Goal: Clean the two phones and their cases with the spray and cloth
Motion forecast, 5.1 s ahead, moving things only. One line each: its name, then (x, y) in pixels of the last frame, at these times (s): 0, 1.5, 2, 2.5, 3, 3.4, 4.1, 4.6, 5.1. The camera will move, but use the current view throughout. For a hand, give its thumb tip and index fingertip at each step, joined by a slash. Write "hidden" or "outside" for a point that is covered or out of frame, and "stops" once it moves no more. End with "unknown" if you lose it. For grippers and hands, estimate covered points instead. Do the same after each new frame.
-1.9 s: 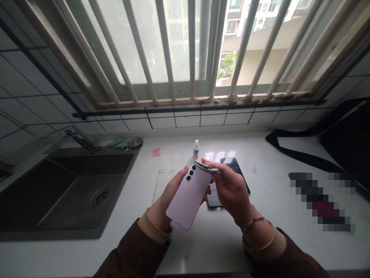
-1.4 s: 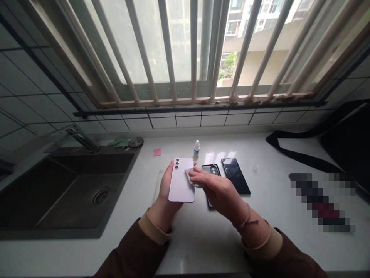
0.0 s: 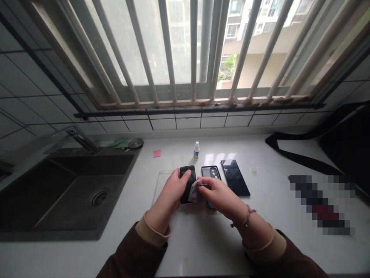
lilac smartphone: (187, 184) (190, 181) (191, 181) (191, 180) (191, 181) (192, 183) (193, 185) (185, 173) (185, 173)
gray cleaning cloth: (194, 191) (199, 188) hidden hidden hidden (205, 183) (214, 177) (204, 177) (207, 184)
black-rimmed translucent phone case: (212, 183) (212, 183) (212, 183) (212, 183) (212, 183) (212, 183) (212, 183) (200, 186) (199, 193)
left hand: (192, 171)/(189, 171) (199, 180)/(191, 174) (196, 180)/(189, 173) (197, 180)/(187, 172) (198, 181)/(186, 172) (199, 178)/(186, 169) (199, 176)/(197, 173) (204, 177)/(202, 173) (202, 180)/(201, 182)
right hand: (197, 186)/(192, 188) (197, 190)/(191, 192) (196, 189)/(190, 187) (197, 189)/(191, 185) (197, 188)/(191, 188) (206, 182)/(201, 183) (220, 173)/(217, 175) (206, 171)/(201, 171) (204, 173)/(204, 178)

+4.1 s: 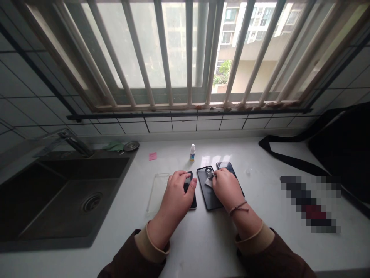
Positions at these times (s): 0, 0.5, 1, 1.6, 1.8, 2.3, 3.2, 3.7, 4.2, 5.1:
lilac smartphone: (189, 188) (180, 176) stops
gray cleaning cloth: (210, 180) (199, 179) (202, 186) (202, 185) (209, 173) (213, 165) (192, 175) (185, 186) (178, 205) (185, 188)
black-rimmed translucent phone case: (209, 190) (195, 189) (194, 196) (195, 195) (196, 188) (193, 198) (194, 200) (187, 190) (178, 185) (187, 196)
left hand: (194, 179)/(193, 176) (199, 180)/(198, 175) (198, 183)/(197, 184) (191, 175)/(199, 175) (184, 171)/(200, 171) (187, 174)/(204, 182) (190, 176)/(203, 175) (180, 170)/(195, 176) (171, 168)/(186, 171) (184, 173)/(194, 180)
right hand: (215, 176)/(213, 178) (201, 173)/(197, 174) (199, 176)/(199, 181) (203, 174)/(200, 178) (211, 165)/(208, 165) (211, 168)/(206, 163) (199, 180)/(189, 179) (191, 193)/(182, 196) (186, 208)/(177, 212) (193, 197)/(181, 197)

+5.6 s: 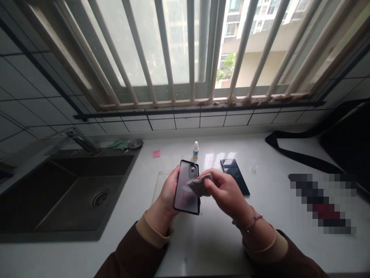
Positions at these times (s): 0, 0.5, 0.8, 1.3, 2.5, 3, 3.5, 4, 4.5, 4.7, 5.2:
gray cleaning cloth: (199, 185) (185, 188) (193, 178) (193, 174) (192, 179) (190, 172) (182, 189) (195, 173) (191, 175) (187, 185) (182, 198)
black-rimmed translucent phone case: (187, 188) (188, 189) (189, 189) (192, 198) (191, 193) (190, 188) (172, 176) (194, 190) (188, 184) (175, 176) (174, 176)
left hand: (182, 167)/(198, 172) (184, 168)/(200, 173) (184, 168)/(199, 172) (192, 171)/(206, 175) (189, 168)/(205, 169) (183, 166)/(199, 165) (160, 165)/(179, 163) (186, 168)/(196, 165) (178, 165)/(188, 163) (160, 162)/(179, 162) (158, 163)/(176, 162)
right hand: (205, 180)/(200, 183) (193, 195)/(183, 197) (199, 184)/(188, 184) (201, 183)/(188, 179) (200, 185)/(186, 180) (198, 182)/(185, 177) (192, 196)/(178, 195) (202, 181)/(191, 173) (199, 182)/(187, 180) (194, 190)/(185, 191) (190, 201)/(180, 204)

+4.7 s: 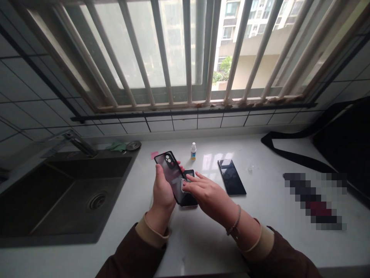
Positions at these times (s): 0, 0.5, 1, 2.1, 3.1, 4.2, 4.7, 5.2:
gray cleaning cloth: (184, 185) (180, 198) (209, 164) (201, 169) (188, 183) (178, 190) (178, 203) (209, 170)
black-rimmed translucent phone case: (172, 177) (171, 177) (192, 202) (187, 195) (169, 175) (155, 177) (158, 175) (190, 190)
left hand: (158, 164)/(176, 163) (155, 165)/(174, 163) (194, 175)/(204, 182) (189, 174)/(194, 174) (157, 164)/(170, 158) (139, 171)/(155, 166) (140, 167)/(158, 167) (187, 167)/(208, 182)
right hand: (192, 190)/(182, 192) (187, 202)/(177, 204) (213, 162)/(209, 160) (204, 175)/(197, 170) (197, 189)/(187, 187) (183, 199)/(175, 195) (183, 201)/(176, 199) (210, 166)/(204, 164)

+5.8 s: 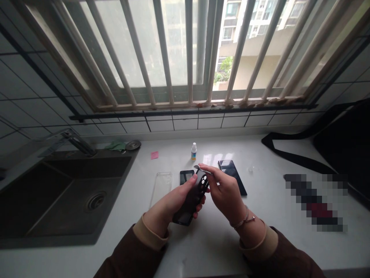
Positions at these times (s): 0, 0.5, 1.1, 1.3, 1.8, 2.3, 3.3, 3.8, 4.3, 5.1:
gray cleaning cloth: (203, 170) (203, 171) (178, 195) (178, 197) (198, 189) (206, 181) (207, 171) (202, 167) (207, 173) (209, 177)
black-rimmed translucent phone case: (191, 198) (192, 198) (179, 177) (177, 175) (174, 174) (180, 179) (188, 187) (186, 185) (186, 186) (190, 192)
left hand: (196, 175)/(208, 193) (199, 178)/(204, 187) (189, 171)/(184, 177) (186, 172)/(185, 173) (174, 164)/(179, 165) (177, 166)/(188, 161) (190, 172)/(200, 171) (188, 170)/(196, 168) (190, 171)/(198, 168) (200, 193)/(206, 183)
right hand: (208, 175)/(199, 167) (210, 176)/(198, 172) (186, 219)/(169, 227) (185, 218)/(171, 223) (203, 186)/(196, 183) (204, 173)/(201, 173) (210, 165)/(209, 165) (203, 174)/(203, 175) (210, 166)/(209, 170) (207, 175)/(208, 177)

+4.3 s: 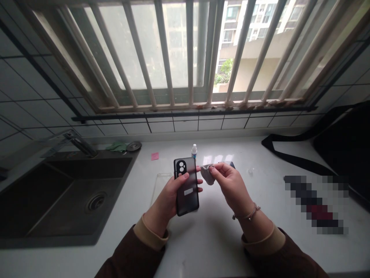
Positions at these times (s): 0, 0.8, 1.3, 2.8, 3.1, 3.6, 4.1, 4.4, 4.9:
gray cleaning cloth: (208, 174) (209, 179) (213, 185) (208, 178) (210, 177) (209, 175) (210, 175) (208, 173) (206, 168)
black-rimmed translucent phone case: (186, 187) (190, 193) (189, 192) (186, 189) (187, 190) (187, 189) (188, 189) (187, 187) (191, 179)
left hand: (190, 172)/(198, 169) (200, 194)/(206, 184) (203, 190)/(206, 185) (192, 176)/(202, 175) (193, 177)/(201, 174) (193, 177)/(201, 173) (197, 182)/(202, 176) (197, 181)/(201, 172) (201, 186)/(202, 172)
right hand: (210, 167)/(209, 171) (207, 176)/(208, 178) (210, 175)/(211, 177) (210, 168)/(204, 175) (210, 167)/(205, 175) (210, 171)/(205, 173) (208, 174)/(203, 173) (209, 171)/(206, 171) (213, 167)/(212, 167)

